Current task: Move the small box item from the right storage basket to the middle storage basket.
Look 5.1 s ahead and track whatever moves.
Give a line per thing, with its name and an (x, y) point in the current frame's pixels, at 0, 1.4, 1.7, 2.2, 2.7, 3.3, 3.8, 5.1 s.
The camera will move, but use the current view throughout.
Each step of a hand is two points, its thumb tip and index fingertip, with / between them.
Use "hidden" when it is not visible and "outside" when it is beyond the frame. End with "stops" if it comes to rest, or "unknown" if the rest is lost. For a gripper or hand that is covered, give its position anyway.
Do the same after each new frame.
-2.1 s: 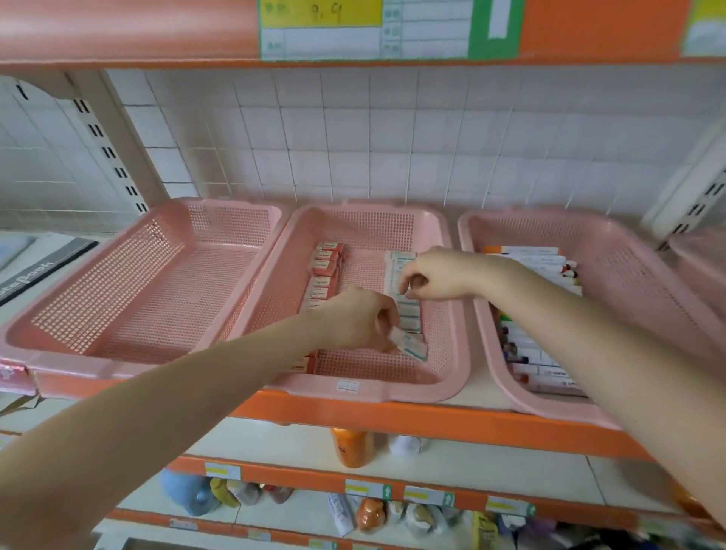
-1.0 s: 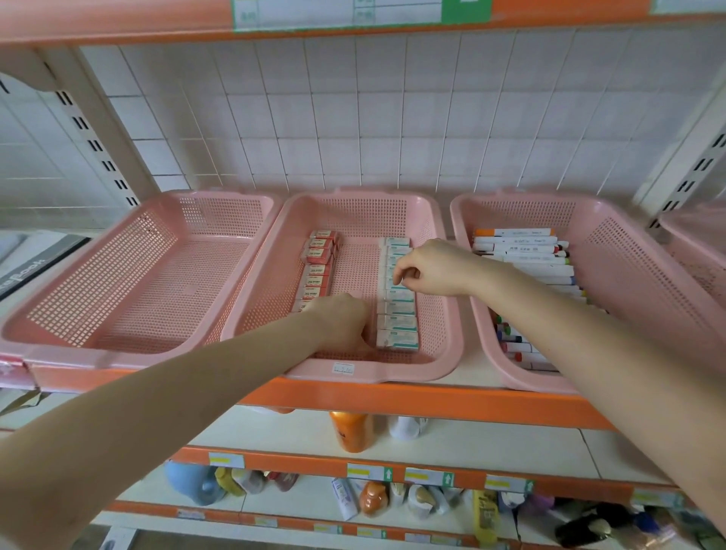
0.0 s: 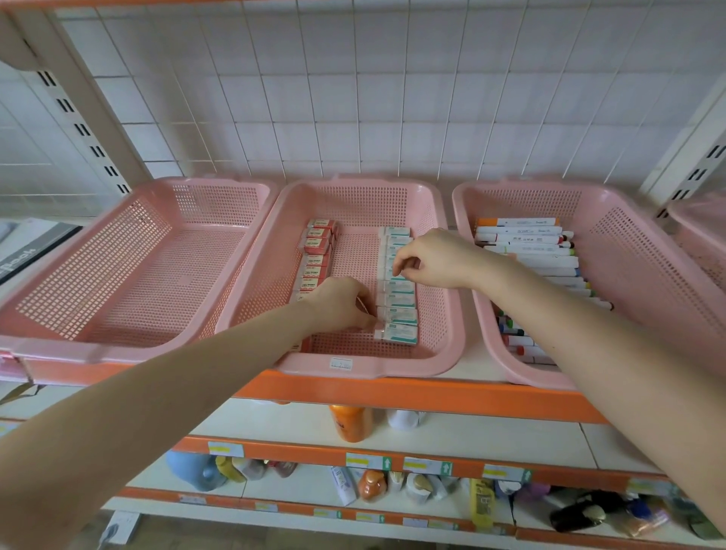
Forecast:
white and teal eraser box: hidden hidden hidden hidden outside outside (472, 211) (354, 308)
white and teal eraser box: hidden hidden hidden hidden outside outside (545, 228) (372, 245)
left hand: (381, 323)/(373, 315) (682, 312)/(724, 293) outside outside outside outside (459, 228)/(457, 204) (351, 248)/(357, 242)
right hand: (406, 265)/(390, 271) outside outside outside outside outside (541, 222)/(543, 209) (381, 239)/(376, 235)

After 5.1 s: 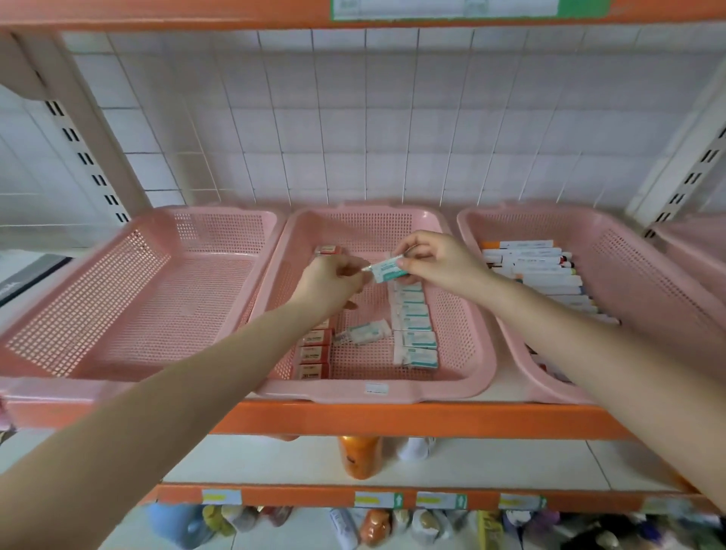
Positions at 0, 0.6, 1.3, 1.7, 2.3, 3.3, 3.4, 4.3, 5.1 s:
white and teal eraser box: (370, 332) (370, 332) (370, 332) (370, 332) (370, 332) (370, 332) (374, 333) (357, 290) (373, 280)
white and teal eraser box: (388, 269) (389, 263) (384, 278) (387, 311) (413, 373) stops
left hand: (367, 272)/(372, 266) (371, 275)/(370, 258) (366, 288)/(372, 267) (374, 322)/(378, 301) (388, 368)/(402, 359) (366, 326)/(360, 299) (367, 328)/(360, 306) (351, 297)/(348, 281) (359, 284)/(358, 256)
right hand: (397, 263)/(392, 258) (403, 267)/(399, 253) (392, 288)/(379, 267) (388, 321)/(377, 301) (395, 292)/(377, 291) (393, 296)/(376, 289) (394, 297)/(376, 292) (367, 292)/(347, 281) (355, 270)/(361, 251)

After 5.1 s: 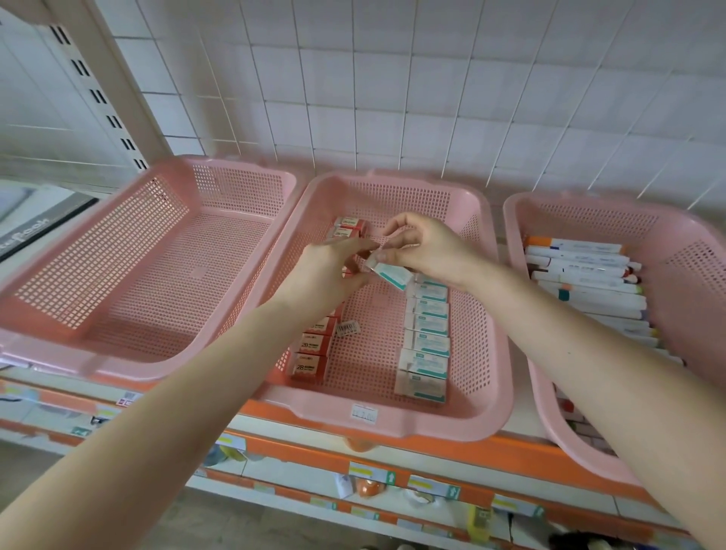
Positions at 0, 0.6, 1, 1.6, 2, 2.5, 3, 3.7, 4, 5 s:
white and teal eraser box: (390, 272) (380, 251) (404, 213) (434, 238) stops
white and teal eraser box: hidden hidden hidden hidden hidden hidden hidden outside outside (424, 254)
white and teal eraser box: hidden hidden hidden hidden hidden hidden outside outside outside (505, 224)
left hand: (373, 274)/(378, 241) (365, 265)/(360, 243) (385, 223)/(383, 202) (421, 240)/(419, 223) (441, 198)/(433, 179) outside outside outside outside (426, 271)/(422, 234)
right hand: (370, 258)/(380, 236) (382, 260)/(367, 239) (456, 220)/(444, 204) (476, 218)/(461, 218) (463, 225)/(457, 212) outside outside outside outside (512, 243)/(501, 210)

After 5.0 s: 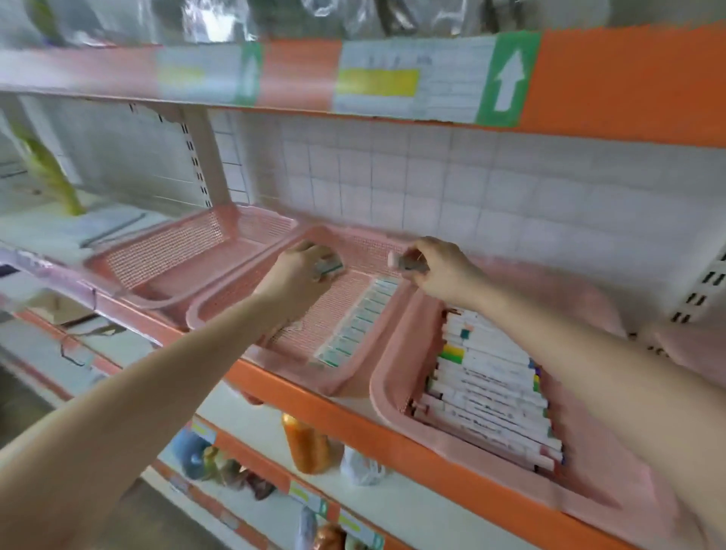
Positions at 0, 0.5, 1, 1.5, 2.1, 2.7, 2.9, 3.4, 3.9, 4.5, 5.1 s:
white and teal eraser box: (330, 268) (314, 315) (302, 319) (302, 319) (302, 319) (302, 319) (302, 319) (302, 319) (303, 321) (321, 273) (334, 260)
white and teal eraser box: (403, 262) (348, 258) (328, 268) (329, 263) (341, 261) (336, 254) (344, 264) (380, 288) hidden hidden hidden
left hand: (327, 278)/(334, 256) (317, 321)/(315, 313) (306, 261)/(309, 264) (317, 252)/(322, 252) (322, 263)/(332, 248) (319, 256)/(330, 240) (325, 261)/(337, 252) (365, 290)/(368, 277) (321, 317)/(325, 305) (331, 276)/(329, 265) (326, 271)/(330, 254)
right hand: (402, 274)/(401, 252) (343, 263)/(347, 251) (315, 275)/(327, 260) (331, 267)/(333, 251) (348, 252)/(346, 247) (338, 255)/(337, 244) (360, 245)/(359, 238) (391, 275)/(387, 272) (368, 272)/(359, 271) (327, 285)/(329, 267) (347, 263)/(345, 256)

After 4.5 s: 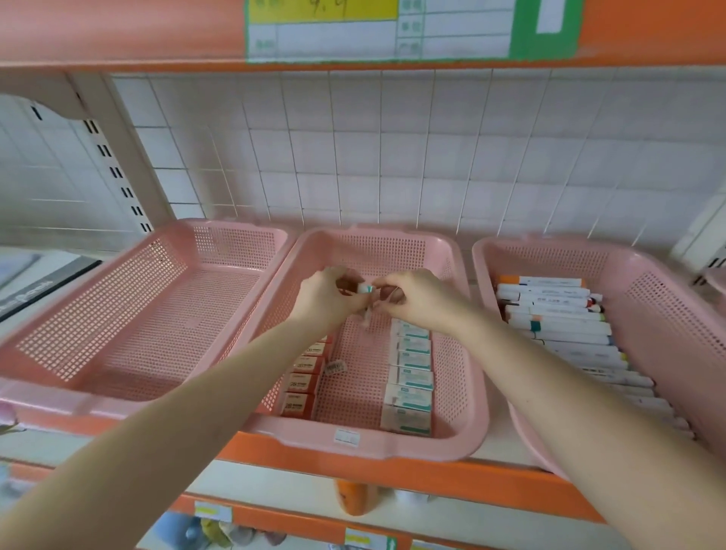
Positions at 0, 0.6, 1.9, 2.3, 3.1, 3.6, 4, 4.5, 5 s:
white and teal eraser box: (368, 294) (379, 274) (374, 275) (403, 299) hidden hidden hidden hidden hidden
left hand: (376, 294)/(363, 279) (365, 289)/(362, 266) (357, 284)/(368, 270) (388, 303)/(393, 290) (506, 233)/(508, 224) outside outside outside outside
right hand: (375, 306)/(366, 282) (391, 274)/(383, 265) (400, 264)/(388, 251) (435, 274)/(420, 273) (514, 238)/(506, 244) outside outside outside outside

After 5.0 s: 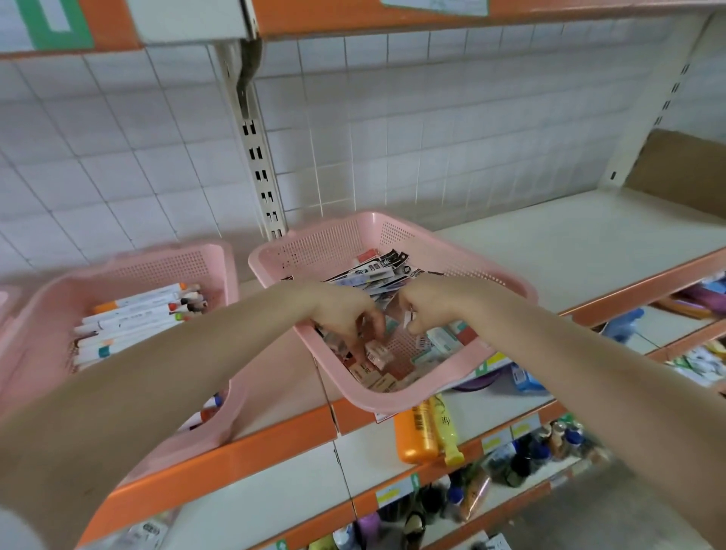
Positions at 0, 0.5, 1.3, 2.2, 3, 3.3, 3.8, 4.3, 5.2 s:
red and cream eraser box: (366, 329) (312, 262) outside outside outside outside outside outside outside
red and cream eraser box: (406, 319) (357, 258) outside outside outside outside hidden hidden hidden
left hand: (363, 359)/(382, 342) (306, 273)/(304, 249) outside outside outside outside outside outside outside
right hand: (406, 328)/(411, 315) (359, 273)/(345, 252) outside outside outside outside outside outside outside

